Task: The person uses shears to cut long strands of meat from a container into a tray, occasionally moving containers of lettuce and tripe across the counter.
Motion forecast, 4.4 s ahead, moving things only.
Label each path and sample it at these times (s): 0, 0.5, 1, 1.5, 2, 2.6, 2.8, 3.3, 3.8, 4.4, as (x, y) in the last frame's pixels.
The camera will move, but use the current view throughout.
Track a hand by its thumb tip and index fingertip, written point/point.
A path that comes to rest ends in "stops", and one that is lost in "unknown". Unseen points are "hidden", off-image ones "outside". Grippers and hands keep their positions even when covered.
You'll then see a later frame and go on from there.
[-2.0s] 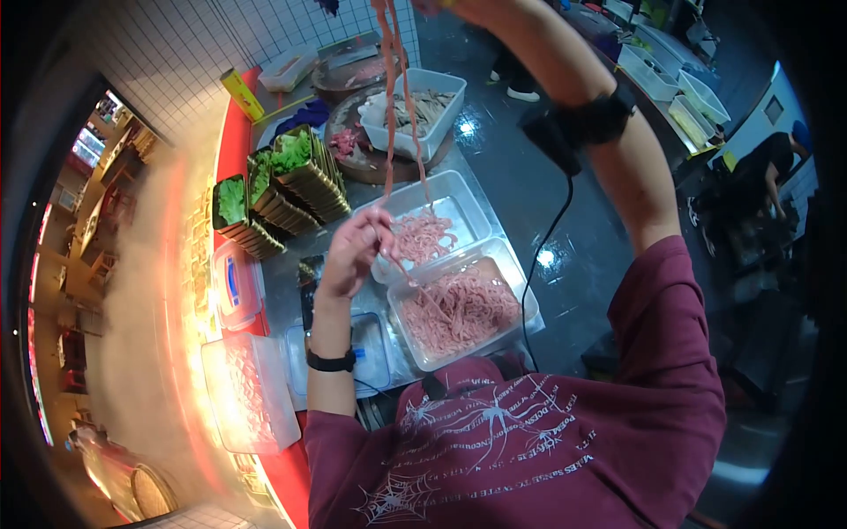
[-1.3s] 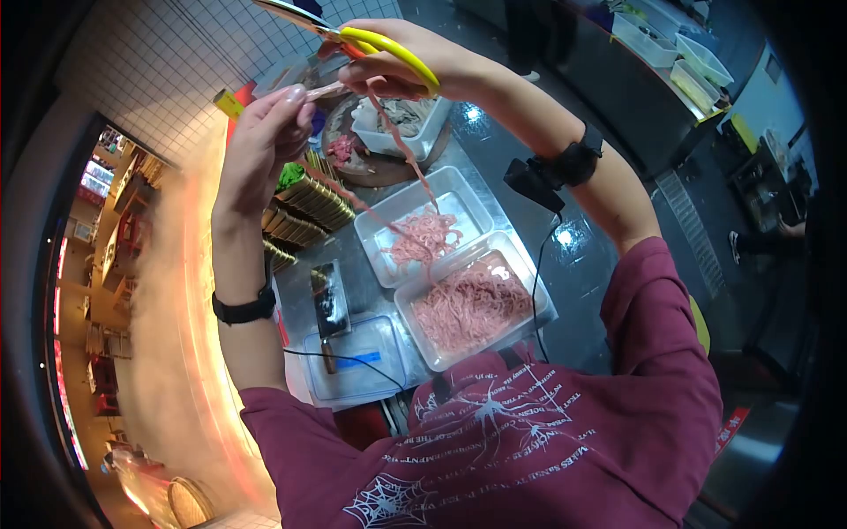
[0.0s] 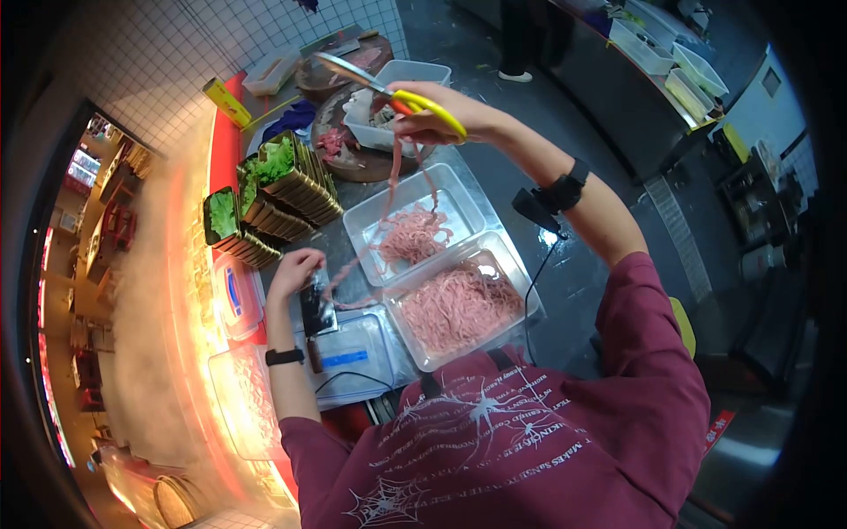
shears with yellow and orange handles: (390, 94) (397, 125) (442, 153) (452, 191) (430, 247) (420, 210) (420, 205) (412, 186) (445, 158) (495, 129)
long pink meat strand: (390, 198) (389, 165) (381, 177) (385, 197) (398, 185) (400, 227) (405, 226) (406, 197) (420, 199) (414, 198)
left hand: (315, 250)/(320, 251) (376, 176)/(379, 187) (319, 178)/(327, 192) (362, 174)/(364, 191) (384, 175)/(384, 192) (406, 224)/(405, 234) (409, 233)/(409, 243) (408, 202)/(411, 215) (409, 214)/(409, 230) (350, 238)/(355, 248)
right hand: (393, 129)/(381, 113) (398, 153)/(387, 138) (440, 173)/(431, 164) (449, 201)/(444, 192) (442, 240)/(404, 248) (427, 203)/(398, 213) (423, 201)/(400, 205) (410, 204)/(410, 187) (435, 180)/(429, 162) (482, 147)/(472, 134)

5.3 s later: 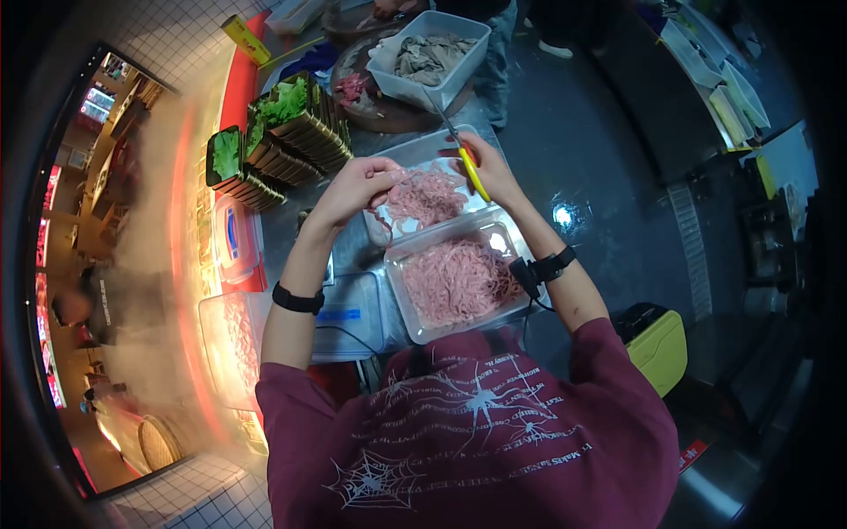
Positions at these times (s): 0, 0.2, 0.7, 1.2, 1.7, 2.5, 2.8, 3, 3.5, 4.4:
shears with yellow and orange handles: (459, 147) (428, 146) (450, 139) (461, 151) (462, 143) (450, 218) (438, 191) (447, 188) (460, 167) (562, 152)
long pink meat strand: (413, 168) (412, 173) (407, 178) (408, 184) (405, 177) (423, 167) (423, 168) (427, 180) (430, 178) (449, 192)
left hand: (403, 174)/(405, 183) (411, 172)/(411, 182) (390, 181)/(392, 191) (384, 191)/(388, 200) (389, 176)/(390, 190) (418, 154)/(417, 169) (418, 163)/(413, 171) (421, 177)/(413, 187) (427, 174)/(432, 169) (377, 224)/(382, 236)
right hand: (452, 159)/(452, 143) (418, 166)/(414, 149) (433, 171)/(422, 147) (433, 180)/(423, 147) (454, 153)/(457, 148) (459, 219)/(425, 215) (444, 199)/(415, 203) (443, 192)/(424, 196) (431, 186)/(436, 160) (547, 141)/(543, 127)

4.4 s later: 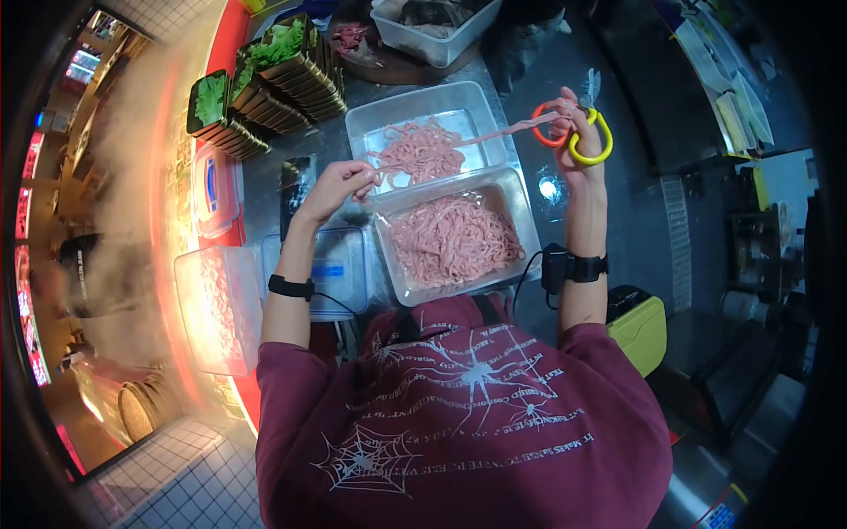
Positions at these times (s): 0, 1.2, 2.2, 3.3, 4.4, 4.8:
shears with yellow and orange handles: (581, 119) (480, 115) (469, 174) (455, 134) (524, 163) (517, 165)
long pink meat strand: (457, 144) (444, 123) (414, 146) (435, 147) (488, 226) (482, 207)
left hand: (373, 174)/(377, 187) (439, 124)/(432, 139) (417, 129)/(418, 145) (433, 135)/(444, 144) (477, 232)/(483, 250) (481, 220)/(488, 237)
right hand: (567, 105)/(562, 91) (461, 129)/(464, 112) (471, 179)/(455, 180) (445, 148)/(436, 137) (501, 187)/(491, 162) (495, 191)/(488, 156)

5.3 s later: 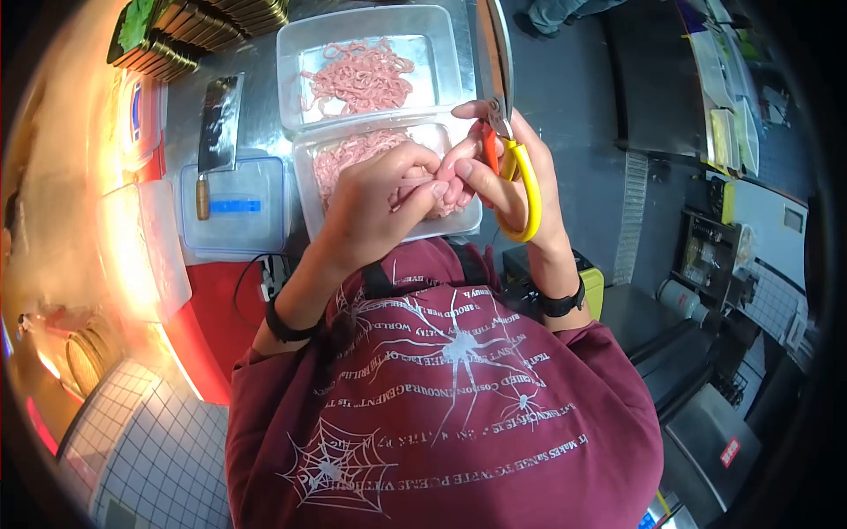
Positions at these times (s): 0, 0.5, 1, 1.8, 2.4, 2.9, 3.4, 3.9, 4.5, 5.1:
shears with yellow and orange handles: (503, 130) (544, 119) (523, 150) (481, 198) (509, 158) (506, 143) (577, 129) (548, 163) (476, 113) (479, 89)
long pink meat strand: (441, 183) (478, 158) (468, 171) (467, 186) (466, 197) (461, 178) (450, 170) (503, 198) (439, 196) (462, 82)
left hand: (428, 179)/(431, 170) (459, 181)/(467, 205) (452, 186)/(466, 196) (461, 222)/(462, 201) (458, 211)/(452, 230) (454, 197)/(452, 215) (444, 180)/(449, 202) (509, 198)/(505, 211) (444, 189)/(452, 200) (470, 66)/(477, 62)
right hand: (465, 160)/(462, 113) (500, 154)/(500, 96) (487, 186)/(503, 126) (484, 211)/(477, 168) (474, 196)/(489, 130) (470, 162)/(493, 116) (548, 154)/(557, 119) (528, 177)/(538, 159) (472, 123)/(480, 108) (459, 112)/(457, 84)

